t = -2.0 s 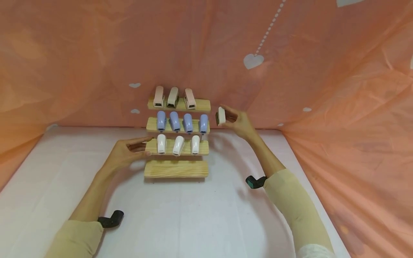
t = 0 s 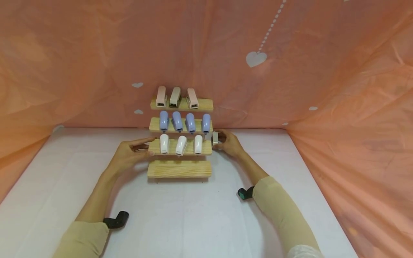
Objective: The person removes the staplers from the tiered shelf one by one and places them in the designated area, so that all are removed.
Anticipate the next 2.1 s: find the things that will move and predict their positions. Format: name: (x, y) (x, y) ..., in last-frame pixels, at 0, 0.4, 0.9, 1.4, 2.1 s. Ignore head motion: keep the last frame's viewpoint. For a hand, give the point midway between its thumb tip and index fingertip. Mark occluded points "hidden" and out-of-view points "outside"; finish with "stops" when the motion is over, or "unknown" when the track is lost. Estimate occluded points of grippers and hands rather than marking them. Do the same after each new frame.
right hand: (211, 139) (212, 137) (216, 127) (217, 113) (207, 101)

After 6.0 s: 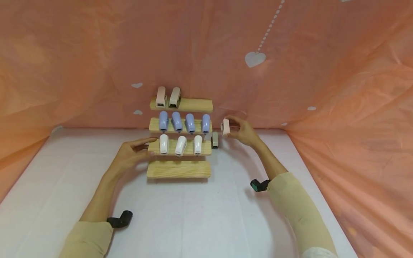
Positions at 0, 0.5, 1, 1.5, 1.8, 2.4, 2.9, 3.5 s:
pink mini stapler: (225, 127) (223, 135) (222, 139) stops
right hand: (223, 128) (220, 135) (219, 139) (218, 140) (218, 139) (221, 128) (219, 114) (205, 101)

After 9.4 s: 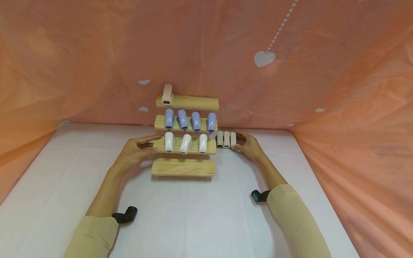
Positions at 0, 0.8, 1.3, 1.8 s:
right hand: (230, 139) (231, 124) (227, 112) (215, 102)

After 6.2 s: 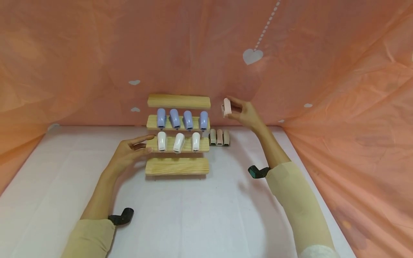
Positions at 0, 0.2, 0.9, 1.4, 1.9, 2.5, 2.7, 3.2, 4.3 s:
pink mini stapler: (226, 108) (229, 112) (234, 125) (234, 133) (232, 138) (232, 141) stops
right hand: (224, 106) (226, 110) (233, 124) (233, 133) (229, 138) (229, 133) (229, 130) (220, 123) (201, 120)

